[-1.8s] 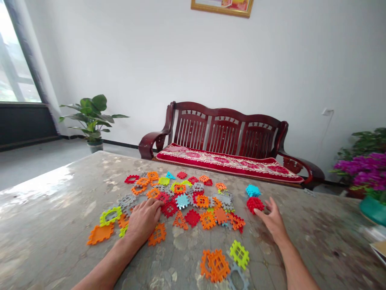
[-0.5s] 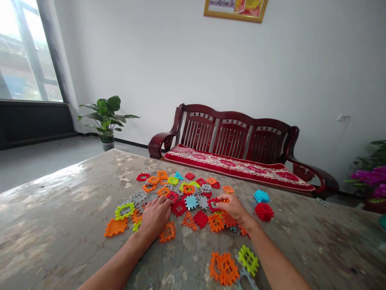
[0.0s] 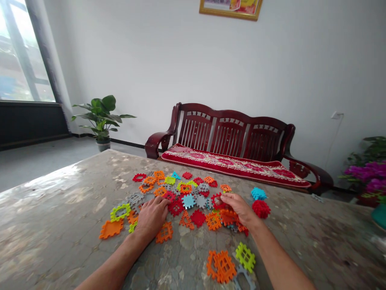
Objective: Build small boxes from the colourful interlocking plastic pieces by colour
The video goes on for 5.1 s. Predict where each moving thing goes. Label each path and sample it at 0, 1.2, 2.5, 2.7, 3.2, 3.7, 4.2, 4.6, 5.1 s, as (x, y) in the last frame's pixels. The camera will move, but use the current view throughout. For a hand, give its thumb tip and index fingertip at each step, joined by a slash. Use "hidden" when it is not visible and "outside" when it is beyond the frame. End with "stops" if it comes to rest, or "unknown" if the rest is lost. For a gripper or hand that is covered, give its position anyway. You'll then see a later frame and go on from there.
red lattice piece: (220, 201) (226, 208) (261, 204) (260, 204) (262, 203) (260, 203) hidden hidden hidden
right hand: (220, 197)/(218, 202) (228, 211)/(227, 195) (255, 208)/(272, 197) (255, 208)/(272, 199) (256, 205)/(273, 198) (258, 205)/(267, 198) (245, 203)/(242, 197) (208, 196)/(211, 183) (209, 196)/(207, 180)

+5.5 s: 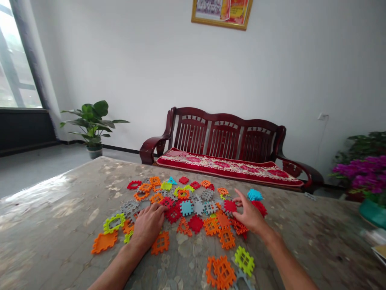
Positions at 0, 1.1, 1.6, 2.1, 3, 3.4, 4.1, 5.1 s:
red square piece: (230, 206) (261, 204) (258, 205) hidden hidden hidden hidden hidden
red square piece: (210, 187) (210, 187) (210, 187) (210, 187) (209, 187) (216, 196) (219, 209) (258, 203)
right hand: (235, 211)/(234, 189) (259, 204)/(266, 194) (258, 204)/(263, 194) (225, 196)/(221, 189) (213, 192)/(208, 181) (223, 200)/(214, 196) (220, 214)/(220, 197) (254, 206)/(270, 197)

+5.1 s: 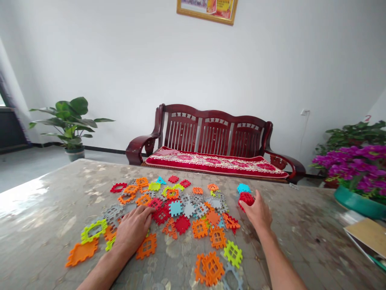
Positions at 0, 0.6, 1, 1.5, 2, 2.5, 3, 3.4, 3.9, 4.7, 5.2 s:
pile of colourful interlocking pieces: (173, 211) (173, 211) (173, 211) (167, 213) (160, 214) (160, 215) (159, 221) (169, 221) (169, 220) (174, 216) (174, 216)
left hand: (150, 214)/(155, 212) (149, 215)/(155, 213) (150, 213)/(156, 210) (125, 192)/(128, 189) (128, 195)/(128, 188) (124, 189)/(126, 183) (130, 205)/(134, 194) (123, 237)/(126, 216) (130, 201)/(131, 194) (137, 208)/(141, 203) (138, 207)/(141, 203)
right hand: (243, 200)/(258, 190) (243, 204)/(262, 195) (244, 203)/(264, 197) (182, 213)/(180, 198) (170, 212)/(168, 207) (170, 182)/(173, 176) (165, 203)/(166, 193) (185, 221)/(181, 209) (200, 225)/(185, 218) (205, 211)/(196, 211) (218, 218)/(206, 203)

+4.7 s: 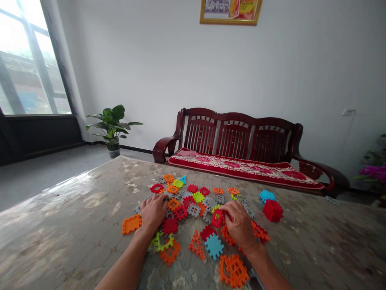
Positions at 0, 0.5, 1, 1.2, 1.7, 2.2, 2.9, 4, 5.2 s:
pile of colourful interlocking pieces: (193, 214) (193, 214) (193, 214) (193, 214) (193, 214) (193, 214) (193, 214) (196, 216) (204, 217)
red window piece: hidden (235, 216) (238, 217) (247, 205) (277, 201) (274, 205) (273, 205) hidden hidden
left hand: (165, 201)/(168, 197) (166, 201)/(168, 197) (165, 201)/(168, 197) (165, 201)/(168, 196) (165, 200)/(167, 196) (166, 200)/(167, 197) (166, 200)/(167, 196) (152, 196)/(153, 189) (179, 180)/(181, 177)
right hand: (228, 213)/(219, 211) (240, 222)/(228, 205) (241, 225)/(236, 206) (249, 213)/(247, 197) (278, 206)/(281, 191) (272, 205)/(285, 196) (268, 210)/(292, 205) (247, 214)/(245, 203) (225, 188)/(224, 184)

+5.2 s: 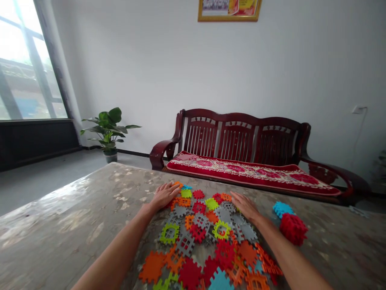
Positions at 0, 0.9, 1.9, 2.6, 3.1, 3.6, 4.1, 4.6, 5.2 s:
pile of colourful interlocking pieces: (208, 235) (225, 254) (224, 268) (227, 254) (227, 236) (223, 238) (223, 234) stops
left hand: (177, 191)/(180, 186) (183, 229)/(186, 209) outside outside (211, 259)/(227, 232) outside outside/(262, 265) outside outside
right hand: (232, 199)/(230, 193) (270, 242)/(262, 225) outside outside/(225, 275) (233, 241)/(227, 232) (269, 242)/(266, 229) (262, 244)/(256, 232) (261, 237)/(258, 232) (255, 241)/(256, 241)

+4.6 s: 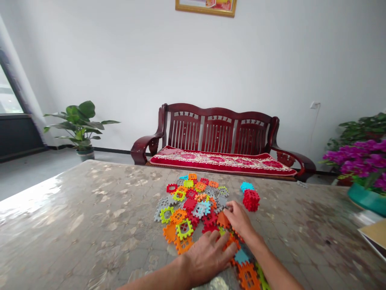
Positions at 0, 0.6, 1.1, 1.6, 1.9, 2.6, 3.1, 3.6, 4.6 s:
left hand: (232, 265)/(233, 251) (228, 246)/(235, 242) (206, 206)/(214, 202) (213, 245)/(217, 228) outside/(248, 269) (244, 268)/(239, 256) (218, 219)/(227, 217) (175, 195)/(179, 189) (189, 224)/(191, 205)
right hand: (226, 210)/(225, 207) (221, 213)/(222, 212) (213, 196)/(213, 195) (227, 199)/(224, 196) (247, 227)/(242, 220) (238, 222)/(235, 221) (219, 207)/(217, 203) (249, 252)/(237, 223) (203, 224)/(200, 208)

